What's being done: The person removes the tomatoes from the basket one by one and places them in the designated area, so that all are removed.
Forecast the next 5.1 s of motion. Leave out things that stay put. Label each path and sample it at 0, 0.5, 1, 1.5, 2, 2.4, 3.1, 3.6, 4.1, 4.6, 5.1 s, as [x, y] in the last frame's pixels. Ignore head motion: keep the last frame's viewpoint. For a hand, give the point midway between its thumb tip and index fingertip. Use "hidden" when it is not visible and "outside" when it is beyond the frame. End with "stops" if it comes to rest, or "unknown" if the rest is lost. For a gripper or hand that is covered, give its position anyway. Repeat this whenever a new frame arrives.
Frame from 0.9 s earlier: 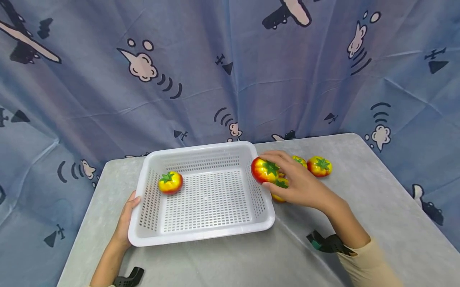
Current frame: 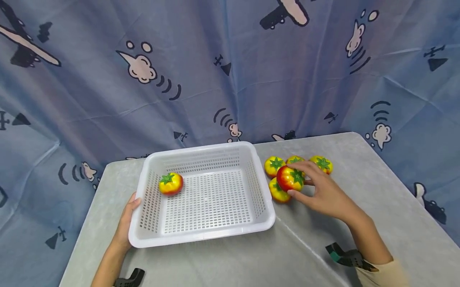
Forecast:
red and yellow tomato: [290, 179] [301, 178] [305, 182] [305, 186] stops
right hand: [295, 178] [305, 178] [308, 181] [306, 186] [305, 187] [305, 187] [307, 183] [299, 180] [280, 172] [252, 169] [231, 170]

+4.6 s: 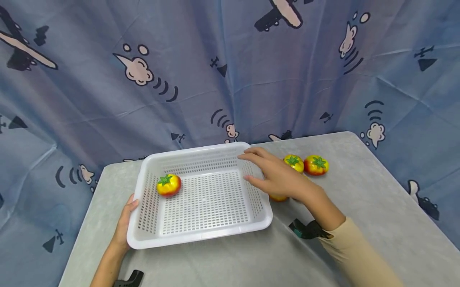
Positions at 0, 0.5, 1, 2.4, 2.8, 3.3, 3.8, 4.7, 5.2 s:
red and yellow tomato: [169, 186] [169, 186] [169, 186] [168, 185] [167, 187] [167, 187] [168, 190] [172, 187] [181, 182]
right hand: [249, 169] [228, 170] [207, 174] [174, 183] [172, 187] [171, 186] [172, 189] [176, 189] [183, 184]

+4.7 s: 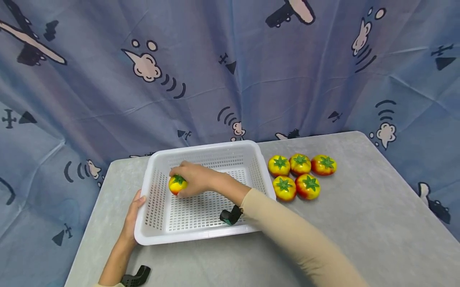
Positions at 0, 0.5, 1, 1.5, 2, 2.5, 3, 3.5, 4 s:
red and yellow tomato: [179, 184] [188, 180] [209, 175] [231, 171] [251, 170] [272, 170] [288, 176] [304, 178] [323, 173]
right hand: [183, 186] [191, 182] [212, 178] [235, 173] [256, 171] [276, 172] [291, 177] [307, 177] [325, 172]

